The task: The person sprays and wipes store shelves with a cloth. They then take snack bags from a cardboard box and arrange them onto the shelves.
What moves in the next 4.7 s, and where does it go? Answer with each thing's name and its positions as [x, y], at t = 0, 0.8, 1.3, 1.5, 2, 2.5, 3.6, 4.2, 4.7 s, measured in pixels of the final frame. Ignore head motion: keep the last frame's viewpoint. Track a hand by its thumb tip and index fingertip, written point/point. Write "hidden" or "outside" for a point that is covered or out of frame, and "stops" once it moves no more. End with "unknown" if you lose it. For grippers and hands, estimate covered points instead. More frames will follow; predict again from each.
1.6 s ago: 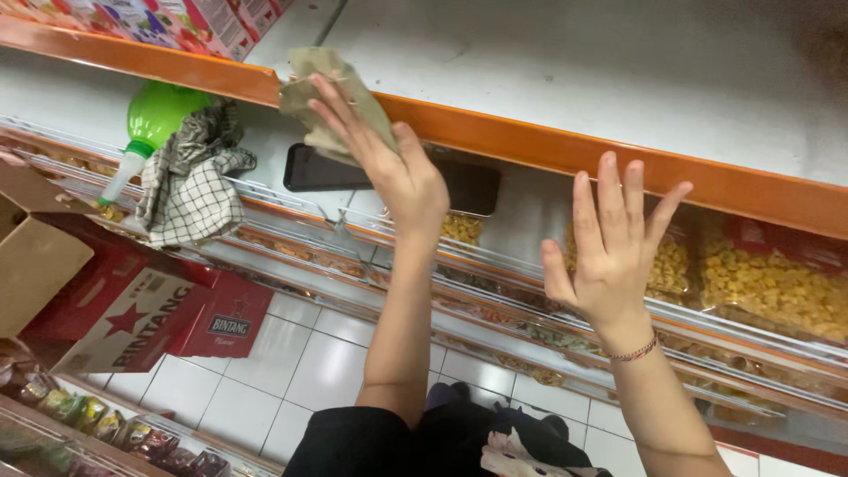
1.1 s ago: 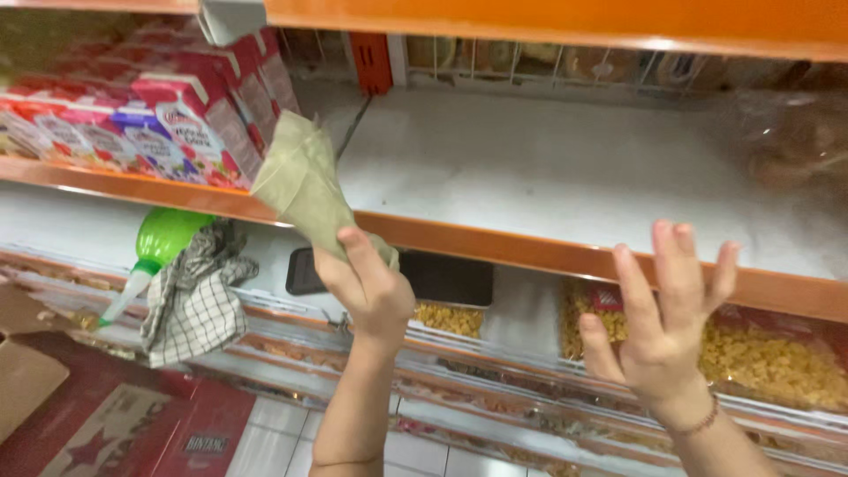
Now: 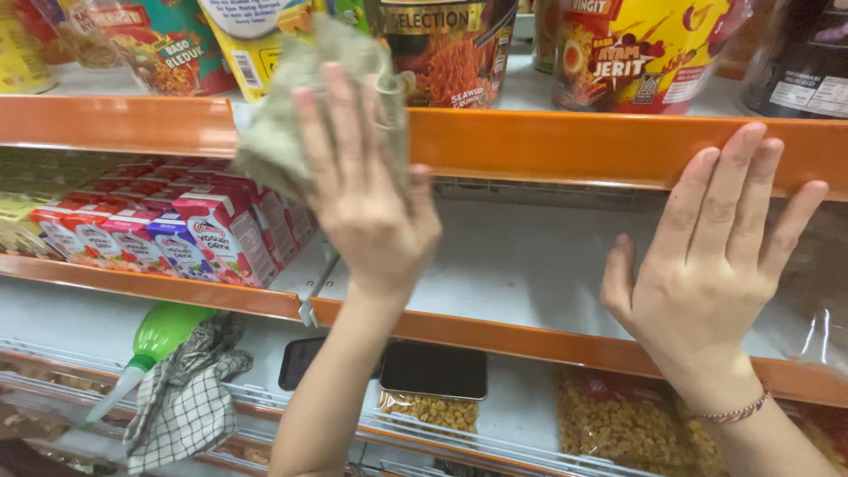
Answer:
olive green cloth: [318, 106] [679, 145] outside outside outside outside outside outside outside
left hand: [424, 158]/[378, 90] [706, 206]/[807, 147] outside outside outside outside outside outside outside
right hand: [631, 240]/[709, 150] [802, 374]/outside outside outside outside outside outside outside outside

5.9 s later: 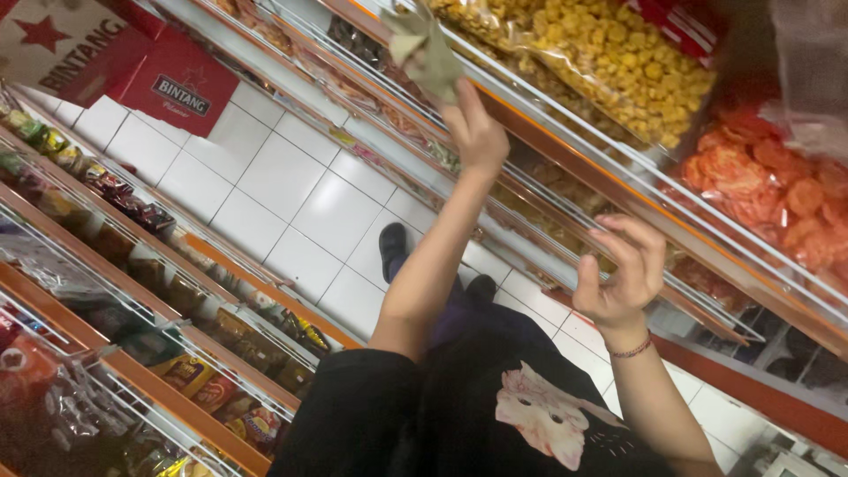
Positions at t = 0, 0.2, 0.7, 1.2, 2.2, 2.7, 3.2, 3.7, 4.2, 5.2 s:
olive green cloth: [424, 50] [382, 18] outside outside outside outside outside outside outside outside
left hand: [464, 79]/[457, 61] [409, 48]/[380, 23] outside outside outside outside outside outside outside outside
right hand: [586, 248]/[595, 229] [535, 209]/[540, 191] [381, 109]/[378, 88] [276, 31]/[269, 4] outside outside outside outside outside outside

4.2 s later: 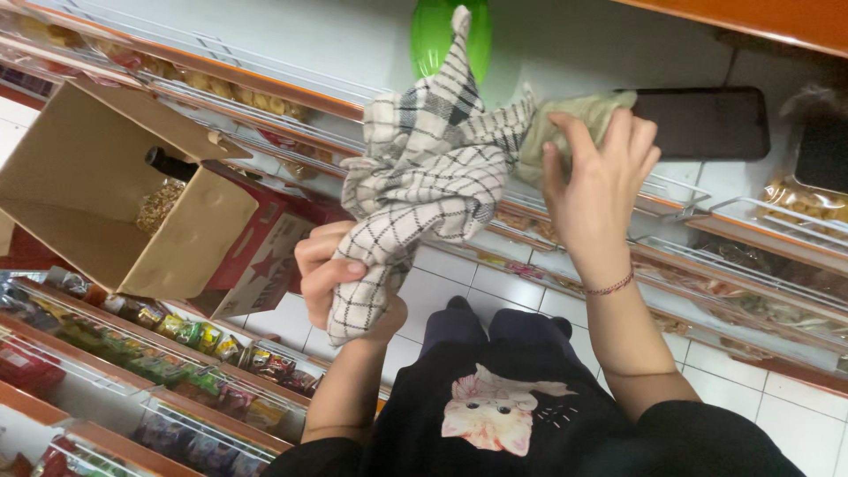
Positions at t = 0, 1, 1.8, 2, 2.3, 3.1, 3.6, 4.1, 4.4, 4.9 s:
olive green cloth: [563, 130] [551, 151] stops
black and white checkered cloth: [424, 179] [742, 259] [754, 237] [778, 230] outside outside [833, 277] [749, 257] [787, 270] [777, 256]
left hand: [386, 269]/[355, 261] [647, 307]/[649, 250] [768, 284]/[815, 288] [815, 290]/outside outside outside [826, 307]/outside [758, 284]/[805, 269] [804, 297]/outside [785, 281]/[844, 265]
right hand: [549, 152]/[555, 116] [786, 316]/[770, 253] [808, 351]/[772, 337] outside outside outside outside outside outside outside

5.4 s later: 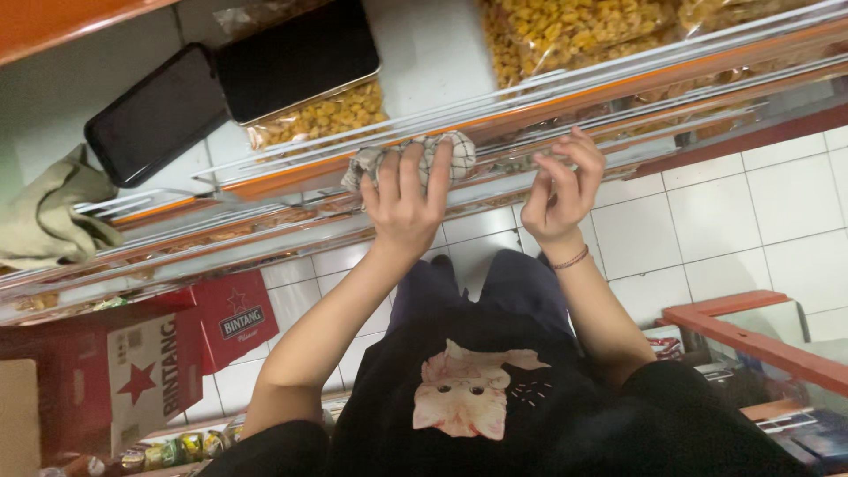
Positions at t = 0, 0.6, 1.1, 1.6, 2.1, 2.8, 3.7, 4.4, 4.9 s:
black and white checkered cloth: [411, 162] [718, 77] outside outside outside outside [740, 61] [508, 131] outside
left hand: [433, 162]/[444, 138] [749, 80]/[777, 42] outside outside outside outside [750, 80]/[797, 46] [548, 127]/[550, 104] outside
right hand: [546, 169]/[536, 156] [804, 110]/[814, 90] outside outside outside outside outside [674, 130]/[679, 124] outside

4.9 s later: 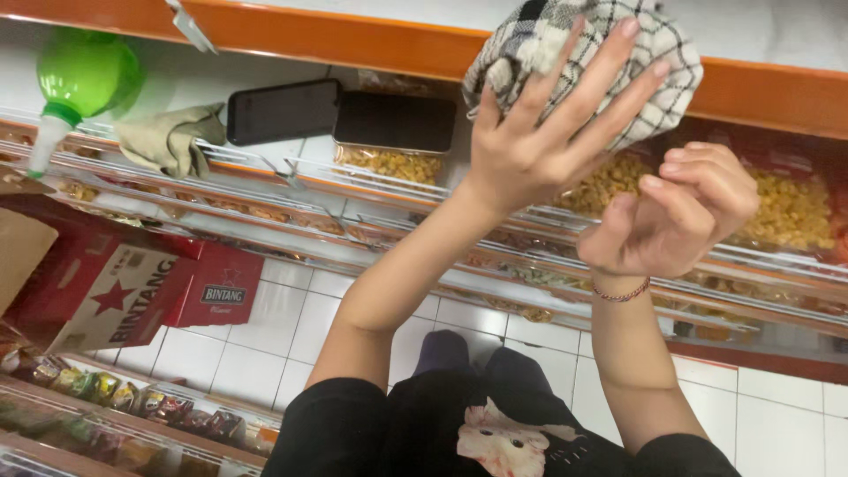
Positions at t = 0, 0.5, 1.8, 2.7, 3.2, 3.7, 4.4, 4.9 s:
black and white checkered cloth: [580, 73] [318, 32] [305, 61] [495, 72] outside outside outside outside
left hand: [609, 123]/[638, 70] [386, 53]/[357, 14] [357, 91]/[353, 59] [528, 100]/[564, 75] [817, 154]/outside outside outside outside
right hand: [629, 190]/[644, 180] [477, 104]/[466, 42] [454, 79]/[460, 92] [591, 127]/[599, 106] outside outside outside outside

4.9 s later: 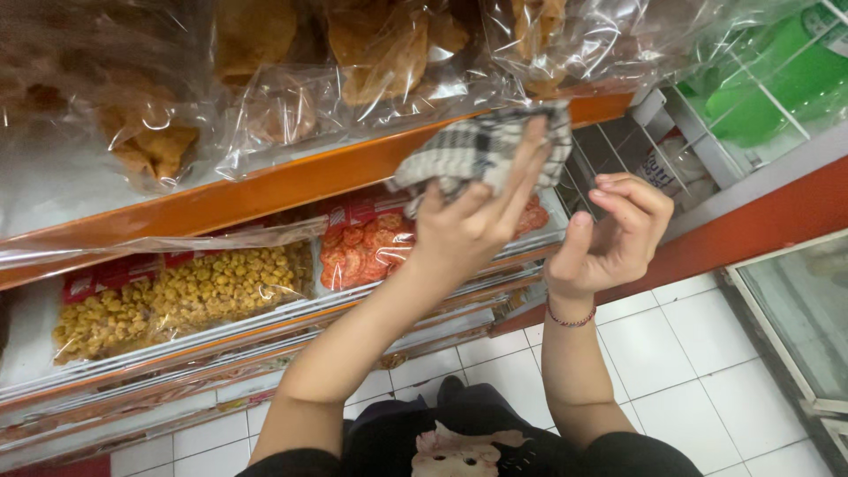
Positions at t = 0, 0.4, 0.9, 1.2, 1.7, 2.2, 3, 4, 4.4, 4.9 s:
black and white checkered cloth: [486, 152] [506, 150] hidden outside outside outside hidden hidden hidden hidden
left hand: [514, 176]/[540, 133] [523, 179]/[564, 136] outside outside outside outside unknown
right hand: [581, 209]/[595, 194] [612, 227]/[626, 212] outside outside outside [583, 63]/outside unknown

